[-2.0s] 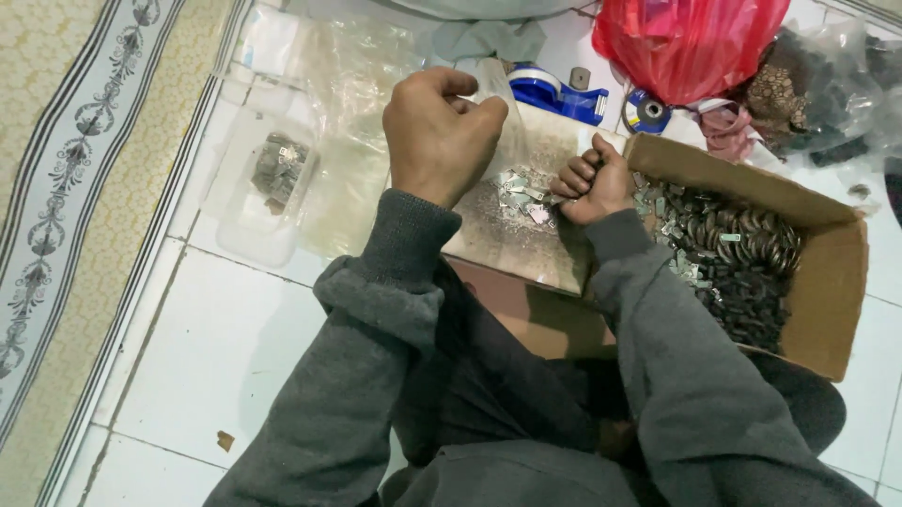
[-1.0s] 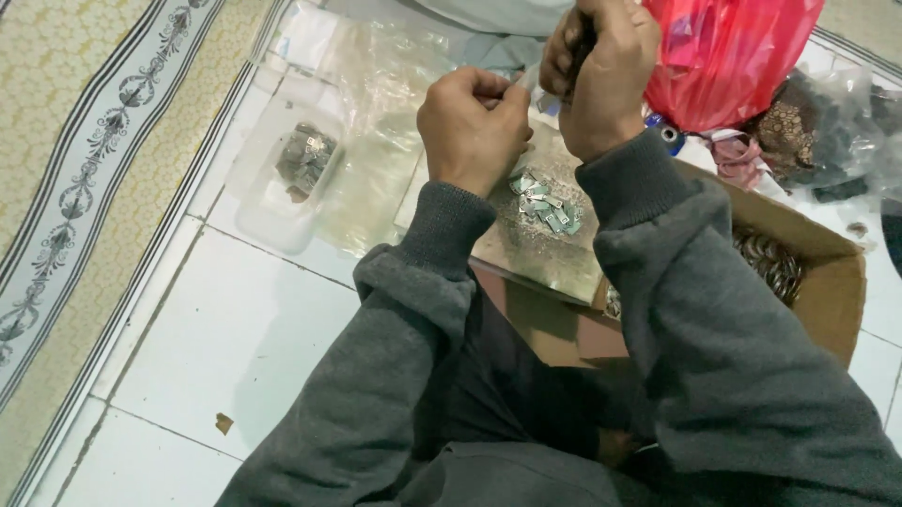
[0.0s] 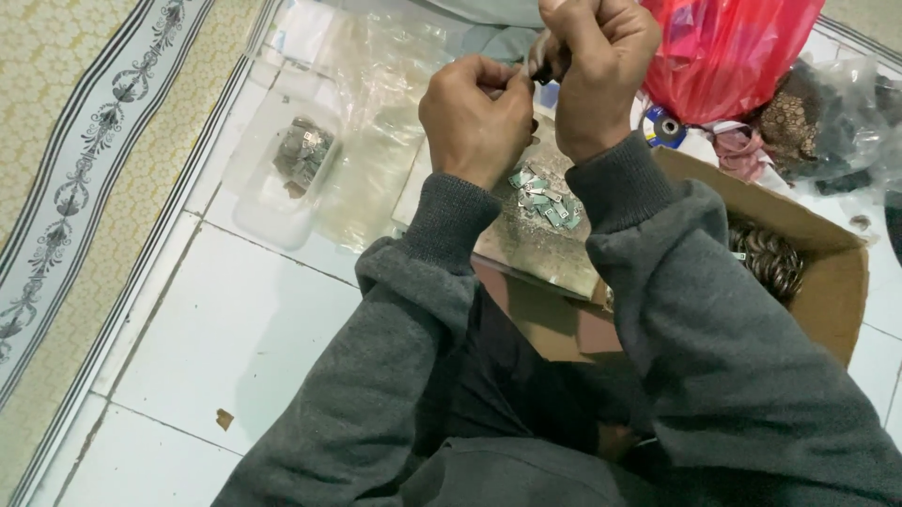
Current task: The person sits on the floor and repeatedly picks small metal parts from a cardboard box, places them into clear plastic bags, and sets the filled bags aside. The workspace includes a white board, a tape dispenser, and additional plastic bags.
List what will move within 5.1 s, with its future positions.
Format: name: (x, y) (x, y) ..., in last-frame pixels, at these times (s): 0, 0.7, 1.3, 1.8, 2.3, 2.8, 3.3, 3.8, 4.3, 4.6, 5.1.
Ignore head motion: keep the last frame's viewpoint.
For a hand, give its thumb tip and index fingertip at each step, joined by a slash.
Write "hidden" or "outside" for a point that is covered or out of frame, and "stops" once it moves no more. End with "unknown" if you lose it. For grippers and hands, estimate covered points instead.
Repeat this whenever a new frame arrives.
small clear plastic bag: (541, 93) (545, 93) (539, 97) (542, 100) (546, 98) (548, 95) (552, 85) (545, 88) (544, 89) (538, 89) (522, 79)
handful of small metal plates: (543, 199) (543, 199) (523, 187) (525, 179) (537, 190) (586, 179) (657, 55) (601, 49) hidden hidden hidden
handful of small metal plates: hidden hidden hidden hidden hidden (534, 204) (534, 204) (534, 204) (534, 204) (534, 204) (517, 195)
left hand: (528, 70)/(521, 90) (517, 79)/(515, 92) (504, 83)/(512, 91) (503, 88)/(511, 94) (511, 89)/(516, 97) (520, 90)/(521, 98) (524, 93)/(526, 99) (526, 92)/(527, 101) (525, 90)/(527, 99) (511, 85)/(509, 91) (488, 68)/(487, 78)
right hand: (548, 4)/(563, 55) (625, 100)/(627, 87) (499, 192)/(530, 151) (507, 183)/(529, 172) (521, 185)/(532, 179) (575, 141)/(581, 174) outside/(672, 21) outside/(620, 18) outside/(585, 22) (692, 5)/outside (499, 206)/(502, 171)

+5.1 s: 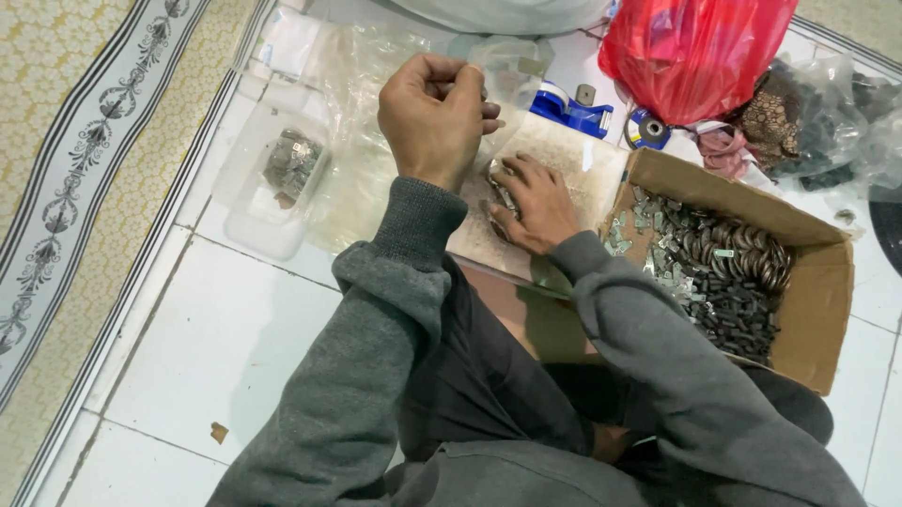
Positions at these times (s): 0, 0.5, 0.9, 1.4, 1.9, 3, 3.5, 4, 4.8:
handful of small metal plates: (507, 194) (536, 215) (542, 221) (577, 186) (619, 51) hidden hidden hidden hidden
few small metal plates: hidden hidden hidden hidden (546, 235) (546, 235) (546, 235) (555, 226) (538, 207)
left hand: (473, 68)/(473, 78) (484, 72)/(483, 83) (488, 81)/(487, 91) (486, 88)/(485, 97) (496, 92)/(494, 100) stops
right hand: (491, 207)/(493, 172) (520, 219)/(517, 204) (516, 214)/(536, 218) (559, 159)/(569, 188) outside/(639, 6) outside/(542, 36) (575, 144)/(574, 132) (565, 235)/(565, 227) (536, 220)/(520, 202)

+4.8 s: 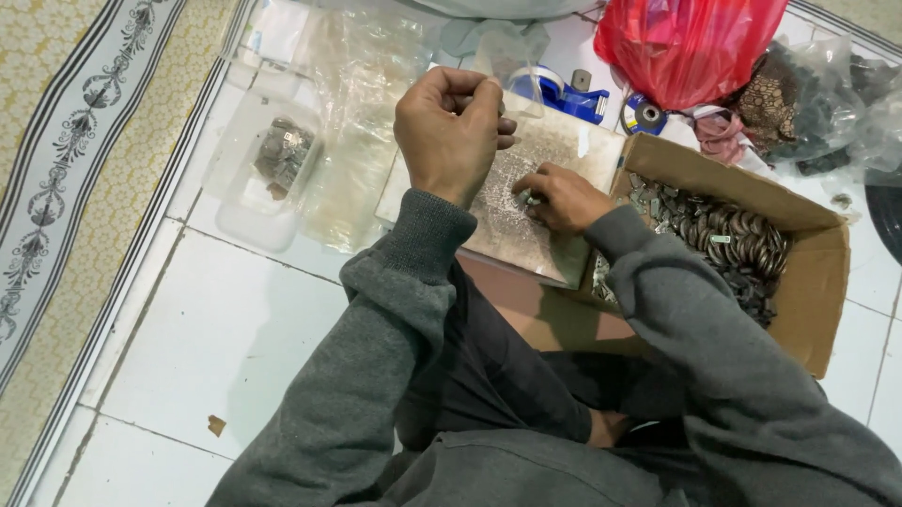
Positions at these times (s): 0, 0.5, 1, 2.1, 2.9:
small clear plastic bag: (510, 73) (511, 76) (512, 75) (509, 89) (530, 129)
few small metal plates: (533, 197) (540, 200) (598, 101) hidden hidden
left hand: (494, 81)/(490, 89) (496, 83)/(491, 91) (492, 82)/(487, 89) (483, 82)/(484, 89) (508, 68)/(500, 72)
right hand: (531, 210)/(515, 193) (533, 214)/(536, 197) (596, 101)/(611, 86) (538, 65)/(534, 71) (576, 126)/(584, 118)

